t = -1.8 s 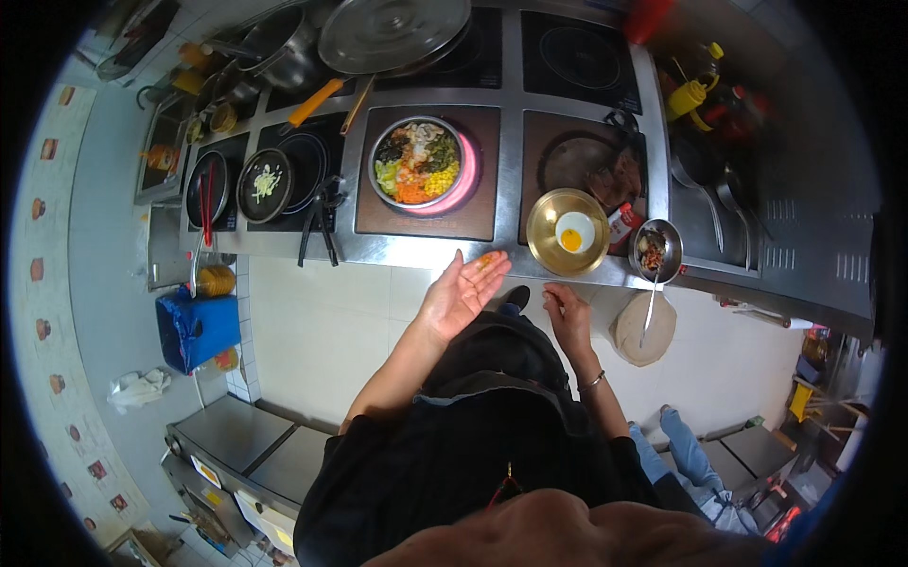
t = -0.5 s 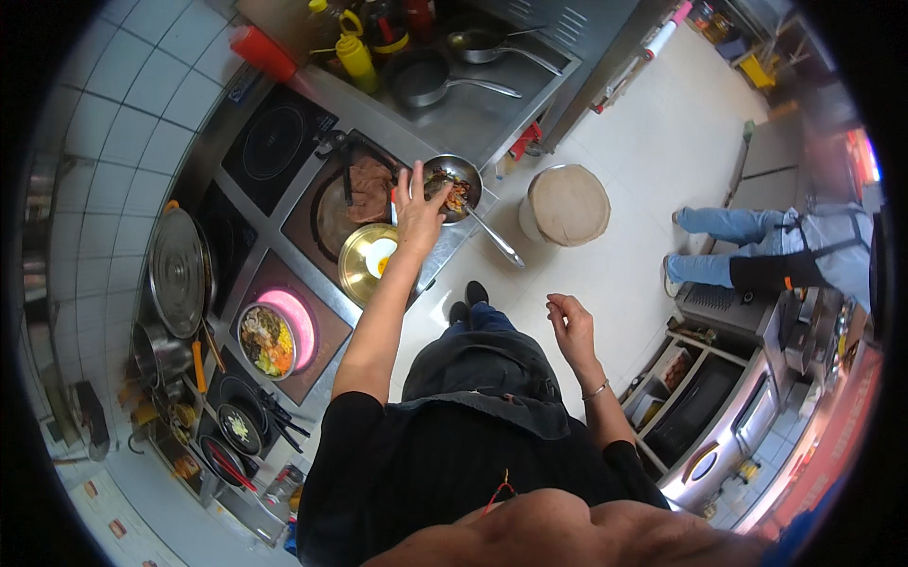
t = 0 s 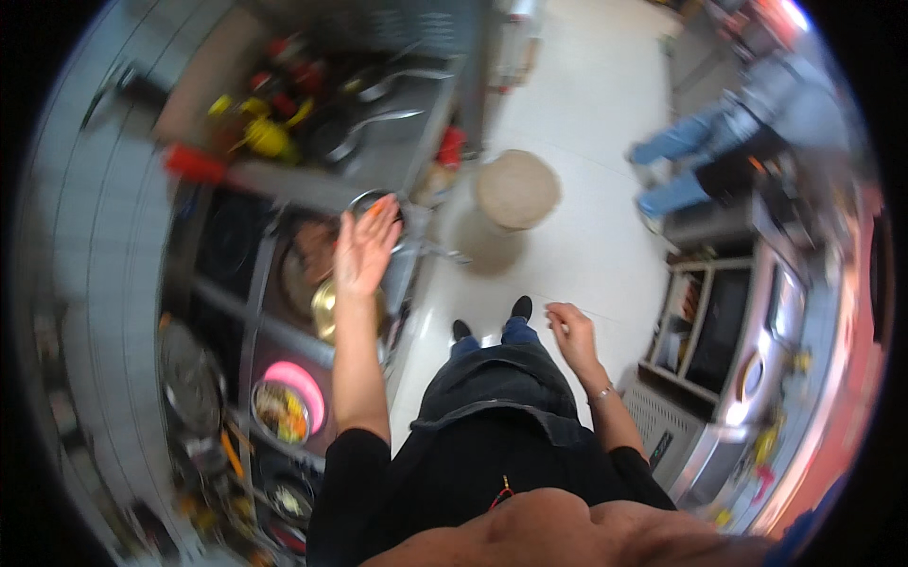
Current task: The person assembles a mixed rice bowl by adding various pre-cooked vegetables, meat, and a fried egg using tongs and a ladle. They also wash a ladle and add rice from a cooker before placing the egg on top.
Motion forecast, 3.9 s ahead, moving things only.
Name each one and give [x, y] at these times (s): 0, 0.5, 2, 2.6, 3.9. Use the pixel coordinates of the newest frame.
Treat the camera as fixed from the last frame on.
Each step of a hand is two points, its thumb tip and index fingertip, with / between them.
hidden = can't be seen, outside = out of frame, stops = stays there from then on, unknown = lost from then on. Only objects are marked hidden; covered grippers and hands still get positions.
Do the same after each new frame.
black bowl gripper tongs: [322, 490] [322, 490] [320, 490] [331, 487] [394, 433]
left hand: [344, 213]/[383, 200] [566, 298]/[561, 306] [359, 502]/[359, 505] [364, 503]/[365, 506] [417, 457]/[420, 450]
right hand: [552, 315]/[550, 309] [589, 303]/[592, 308] [358, 491]/[342, 475] [360, 495]/[359, 470] [423, 439]/[426, 426]

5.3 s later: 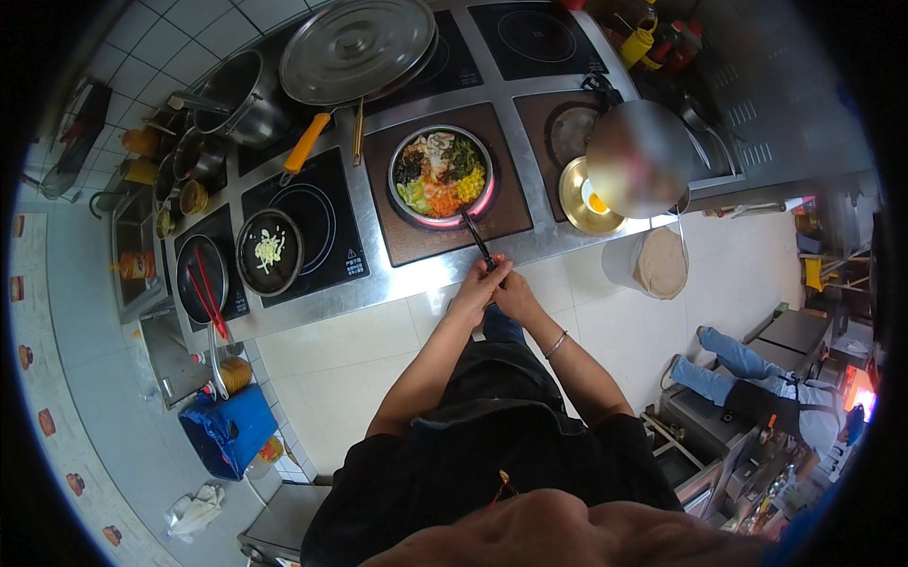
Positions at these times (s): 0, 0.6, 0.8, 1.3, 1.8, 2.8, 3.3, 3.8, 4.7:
stone bowl of mixed vegetables: [440, 174] [440, 174] [443, 175] [552, 284] [673, 453] [645, 536] stops
black bowl gripper tongs: [480, 244] [478, 240] [476, 244] [552, 367] [631, 480] [625, 534] [623, 537] [636, 530] [325, 271]
left hand: [508, 263]/[502, 263] [508, 258]/[504, 259] [506, 265]/[500, 263] [555, 392]/[549, 380] [617, 497]/[614, 491] [613, 541]/[607, 535] [639, 495]/[633, 499] [588, 449]/[581, 449] [377, 425]/[382, 422]
right hand: [486, 283]/[489, 266] [484, 279]/[487, 259] [483, 284]/[485, 264] [532, 399]/[535, 380] [605, 489]/[610, 481] [613, 526]/[614, 525] [611, 528]/[611, 527] [610, 525]/[610, 521] [337, 293]/[347, 282]

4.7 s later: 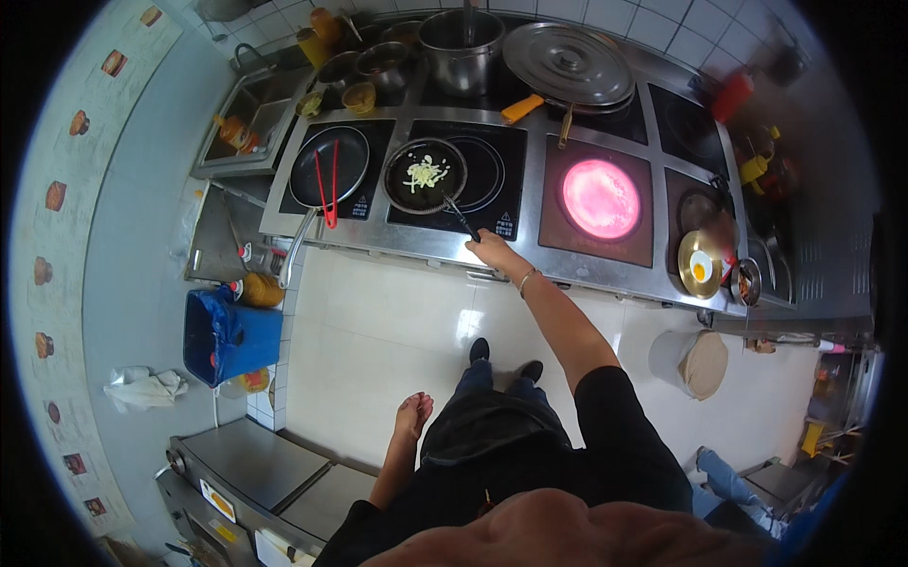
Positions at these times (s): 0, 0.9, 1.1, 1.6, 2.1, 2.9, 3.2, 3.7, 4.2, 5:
black bowl gripper tongs: [464, 221] [607, 256] [602, 262] [616, 386] [587, 538] outside outside outside stops
black bowl with chopped onion: [426, 176] [603, 194] [609, 195] stops
gold plate with fried egg: [699, 264] [699, 264] [699, 264] [699, 264] [700, 263] [690, 491] outside outside outside outside
left hand: [416, 394]/[422, 394] [469, 362]/[476, 363] [475, 336]/[480, 338] [525, 328]/[526, 332] [665, 263]/[657, 252] [678, 446]/[682, 443] [668, 547]/[669, 545] [673, 559]/[673, 557] [680, 551]/[679, 550] [662, 561]/[665, 549]
right hand: [469, 244]/[478, 241] [604, 277]/[605, 280] [600, 280]/[605, 282] [603, 406]/[605, 404] [572, 533]/[567, 536] outside outside outside outside outside

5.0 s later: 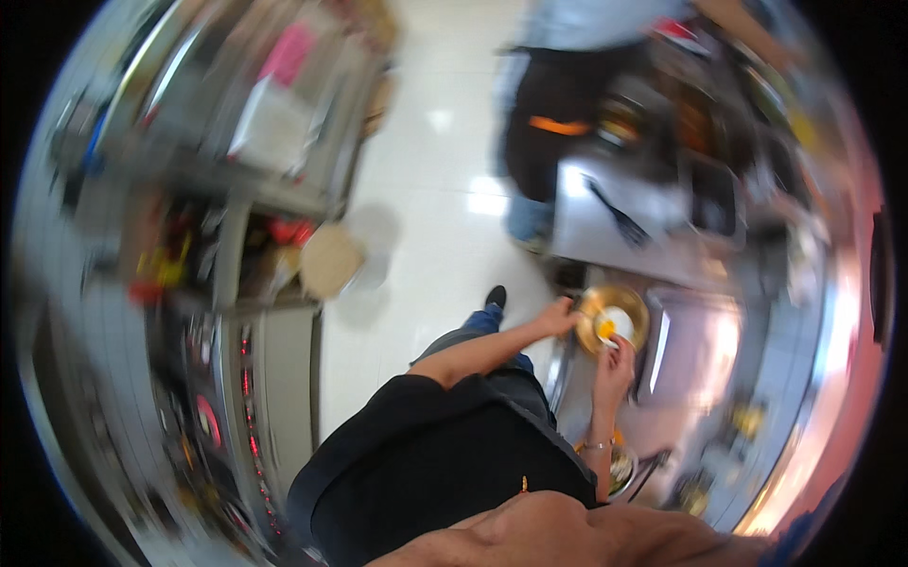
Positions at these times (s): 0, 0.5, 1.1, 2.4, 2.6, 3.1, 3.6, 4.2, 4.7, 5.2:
metal ladle: [208, 342] [208, 342] [194, 349] [194, 362] [194, 360] [188, 363] [273, 333] [495, 565] [554, 560] [564, 553]
small steel bowl of food scraps: [203, 332] [203, 332] [203, 332] [188, 336] [186, 335] [182, 334] [182, 355] hidden hidden hidden
left hand: [581, 315]/[567, 299] [269, 349]/[275, 348] [207, 358]/[210, 356] [207, 377]/[210, 377] [206, 376]/[207, 377] [201, 379]/[200, 382] [262, 357]/[263, 372] [475, 562]/[475, 558] [539, 559]/[539, 557] [556, 552]/[556, 553]
right hand: [606, 349]/[613, 337] [405, 301]/[400, 292] [262, 319]/[257, 314] [194, 321]/[193, 320] [197, 318]/[193, 322] [197, 320]/[193, 322] [326, 340]/[321, 334] outside [607, 544]/[625, 546] [606, 546]/[621, 544]

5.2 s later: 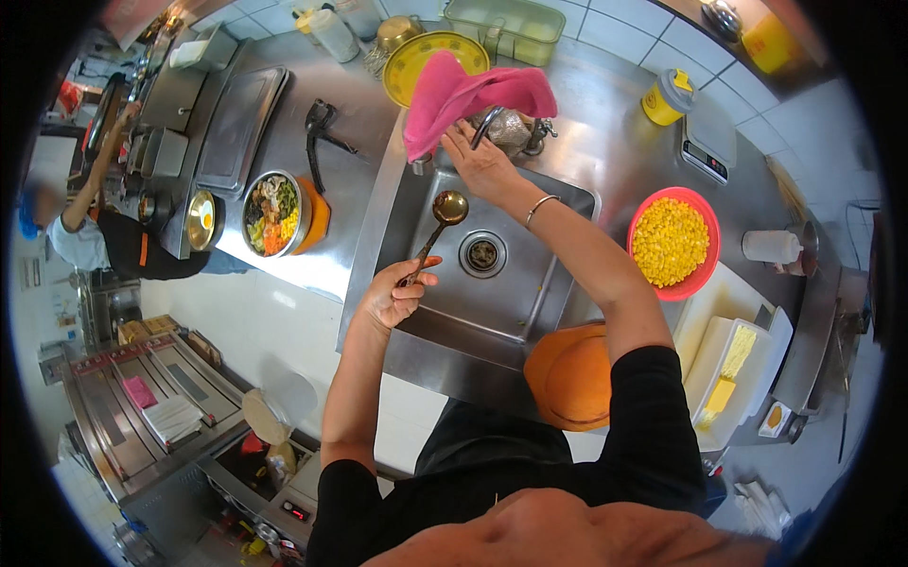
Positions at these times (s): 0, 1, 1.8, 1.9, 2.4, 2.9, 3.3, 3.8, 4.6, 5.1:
metal ladle: [428, 245] [430, 246] [428, 250] [429, 253] [438, 259] [441, 260] [442, 269] [443, 284] [430, 269] [441, 274]
chrome faucet lever: [485, 126] [502, 139] [502, 139] [502, 139] [502, 139] [502, 139] [502, 139] [502, 139] [502, 139] [511, 140]
left hand: [413, 262]/[436, 261] [412, 261]/[432, 263] [412, 265]/[436, 266] [415, 270]/[436, 272] [431, 264]/[445, 269] [442, 279]/[430, 279] [440, 306]/[424, 307] [432, 320]/[417, 320] [418, 283]/[425, 291] [431, 283]/[448, 288]
right hand: [464, 160]/[448, 134] [458, 201]/[453, 182] [453, 222]/[461, 220] [452, 226]/[456, 228] [444, 245]/[435, 254] [440, 253]/[433, 259] [466, 228]/[463, 230] [439, 242]/[444, 254] [460, 156]/[458, 150] [490, 134]/[486, 110]

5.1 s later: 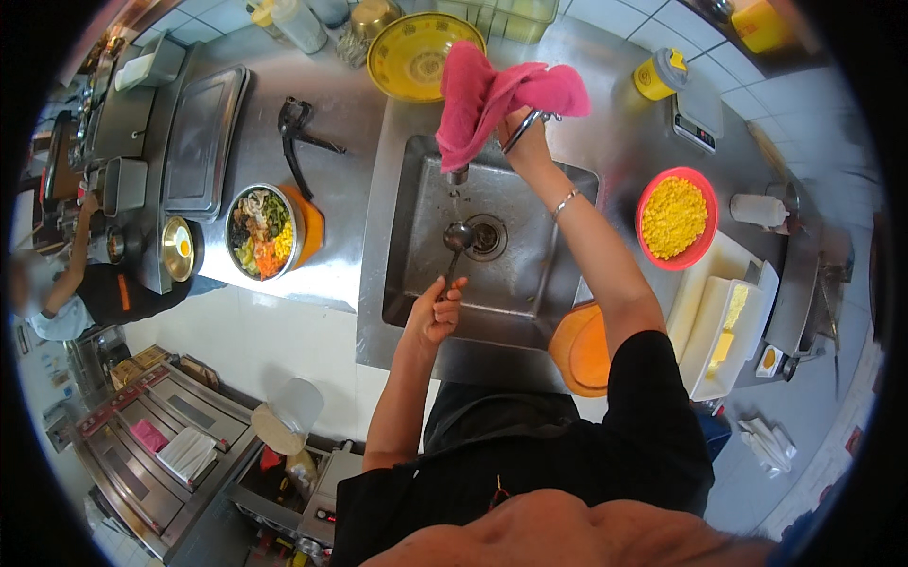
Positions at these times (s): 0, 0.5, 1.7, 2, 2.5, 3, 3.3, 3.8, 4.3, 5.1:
metal ladle: [451, 268] [454, 271] [476, 379] [475, 397] [424, 370] [431, 339] [449, 287] [425, 246] [420, 257] [411, 275]
pink cloth: [492, 98] [492, 98] [486, 290] [505, 300] [468, 275] [474, 254] [465, 259] [420, 300] [455, 320] [459, 318]
chrome faucet lever: [521, 130] [517, 123] [543, 113] stops
left hand: [442, 278]/[460, 282] [447, 284]/[459, 283] [464, 400]/[484, 381] [470, 409]/[487, 388] [426, 393]/[443, 376] [419, 376]/[438, 357] [440, 351]/[452, 329] [440, 328]/[445, 321] [442, 315]/[458, 299] [439, 291]/[461, 284]
right hand: [489, 120]/[483, 95] [510, 125]/[502, 111] [500, 311]/[501, 290] [496, 285]/[492, 254] [481, 261]/[485, 245] [508, 245]/[481, 230] [479, 248]/[460, 237] [433, 296]/[437, 259] [481, 302]/[458, 288] [472, 330]/[471, 312]

